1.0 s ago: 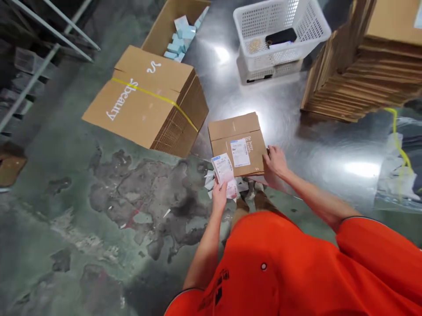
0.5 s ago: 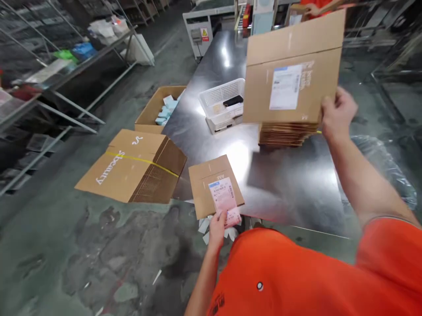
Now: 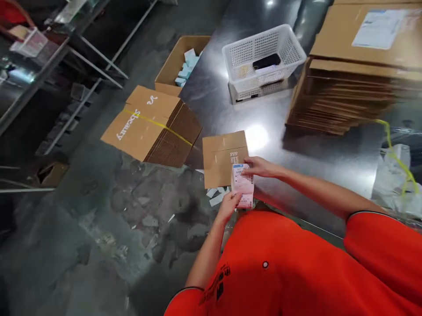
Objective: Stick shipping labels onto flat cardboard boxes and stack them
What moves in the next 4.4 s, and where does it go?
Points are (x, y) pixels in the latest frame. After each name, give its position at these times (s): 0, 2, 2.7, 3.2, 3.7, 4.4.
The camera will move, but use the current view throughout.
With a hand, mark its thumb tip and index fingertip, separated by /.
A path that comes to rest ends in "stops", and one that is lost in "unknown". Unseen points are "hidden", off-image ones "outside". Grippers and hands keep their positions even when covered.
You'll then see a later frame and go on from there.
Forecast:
strip of shipping labels: (243, 185) (236, 182) (234, 191) (235, 200) (226, 193) (211, 181)
flat cardboard box: (226, 158) outside (328, 49) hidden hidden hidden
flat cardboard box: hidden (228, 159) (228, 159) (228, 159) (228, 159) outside
shipping label: hidden hidden hidden (228, 166) (225, 166) outside
right hand: (241, 174)/(241, 168) outside (235, 179)/(238, 180) (229, 163)/(228, 155) (226, 186)/(220, 176) outside

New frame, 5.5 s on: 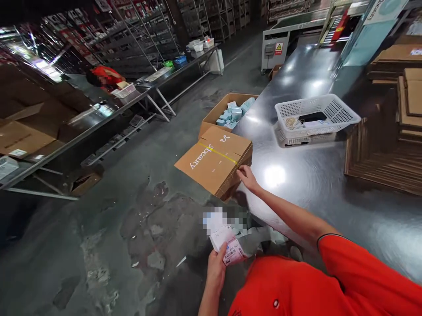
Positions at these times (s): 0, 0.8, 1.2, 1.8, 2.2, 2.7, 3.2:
strip of shipping labels: (223, 236) (232, 251) (354, 256) (356, 209) (351, 208) (356, 209) (357, 209)
bundle of flat cardboard boxes: (214, 162) (263, 185) (310, 197) (298, 199) stops
yellow packing strap: (226, 157) (267, 173) (306, 183) (323, 182) (326, 183) (314, 185) (334, 185)
left hand: (229, 244)/(227, 238) (241, 259)/(238, 251) (372, 279)/(349, 256) (366, 202)/(343, 195) (358, 202)/(340, 196) (362, 203)/(342, 196) (363, 204)/(346, 198)
right hand: (237, 171)/(238, 171) (293, 182)/(293, 189) (345, 183)/(337, 190) (330, 192)/(328, 191) (340, 189)/(331, 194) (323, 188)/(325, 193) (345, 192)/(330, 188)

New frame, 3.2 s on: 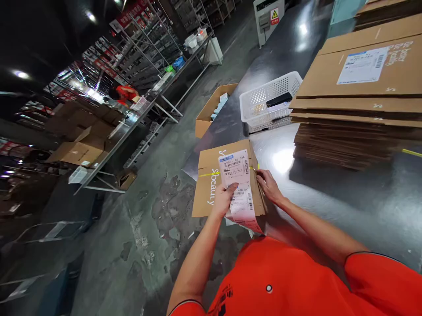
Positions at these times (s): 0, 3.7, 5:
strip of shipping labels: (239, 187) (238, 187) (225, 236)
yellow packing strap: (254, 169) outside hidden
left hand: (238, 183)/(239, 179) (241, 192)/(240, 187) (222, 242)/(224, 242)
right hand: (258, 174)/(255, 171) (360, 195)/(364, 189) (222, 173)/(220, 160)

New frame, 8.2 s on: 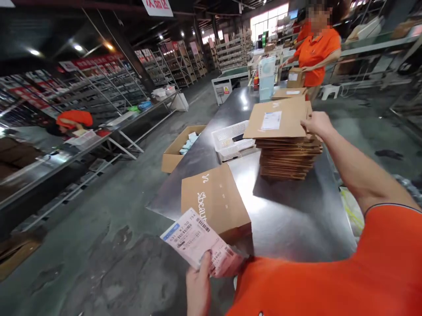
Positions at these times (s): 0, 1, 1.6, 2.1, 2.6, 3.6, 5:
strip of shipping labels: (201, 246) (220, 251) (220, 268) (186, 245) (209, 244) (221, 262) (201, 243)
flat cardboard box: (214, 201) (214, 201) (214, 201) (213, 203) (277, 108) (261, 135) (261, 135)
flat cardboard box: hidden hidden hidden hidden (214, 202) (214, 202) (238, 157)
shipping label: hidden hidden (212, 204) (213, 206) (274, 115) (280, 123) (280, 123)
left hand: (211, 252)/(211, 250) (221, 259)/(213, 238) (218, 277)/(220, 277) (193, 255)/(195, 252) (216, 252)/(219, 252) (216, 253)/(212, 244) (203, 255)/(208, 257)

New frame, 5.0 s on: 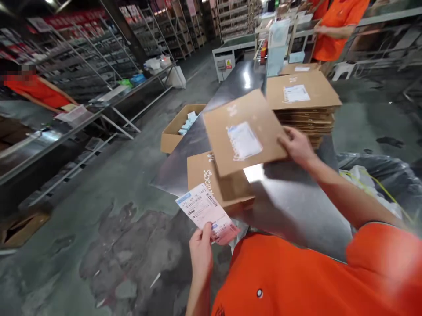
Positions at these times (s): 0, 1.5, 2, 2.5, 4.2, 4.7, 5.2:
strip of shipping labels: (207, 213) (200, 225) (214, 219) (229, 213) (211, 225) (216, 228) (223, 232)
flat cardboard box: (244, 133) (272, 99) (272, 99) hidden hidden hidden hidden
flat cardboard box: (214, 180) (214, 180) (233, 162) (298, 88) (298, 88) hidden hidden
flat cardboard box: hidden hidden (199, 186) (199, 186) (232, 165) (265, 99) (265, 99)
shipping label: hidden (217, 185) (234, 166) (291, 90) (291, 90) hidden hidden
left hand: (210, 223)/(215, 226) (198, 228)/(199, 226) unknown
right hand: (278, 136)/(278, 130) (212, 203)/(205, 189) (262, 156)/(262, 146) (275, 119)/(274, 104) (261, 158)/(260, 154) (279, 117)/(282, 97) (217, 211)/(224, 212)

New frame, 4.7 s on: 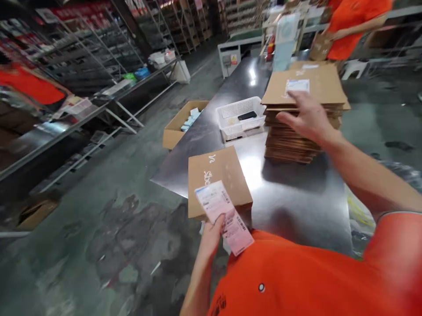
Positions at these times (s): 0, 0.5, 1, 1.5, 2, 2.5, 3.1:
strip of shipping labels: (212, 227) (218, 232) (219, 228) (199, 217) (209, 218) (224, 215) (220, 227)
flat cardboard box: (218, 178) (218, 178) (218, 178) (218, 178) (281, 80) (281, 96) (281, 96)
shipping label: hidden hidden (213, 183) (213, 187) (274, 92) (293, 89) (293, 89)
shipping label: hidden hidden hidden hidden hidden (223, 204) (216, 185)
right hand: (280, 119)/(284, 98) (214, 211)/(220, 212) (215, 177)/(216, 170) (224, 205)/(219, 194) (312, 102)/(309, 102) (225, 195)/(221, 188) (217, 180)/(215, 172)

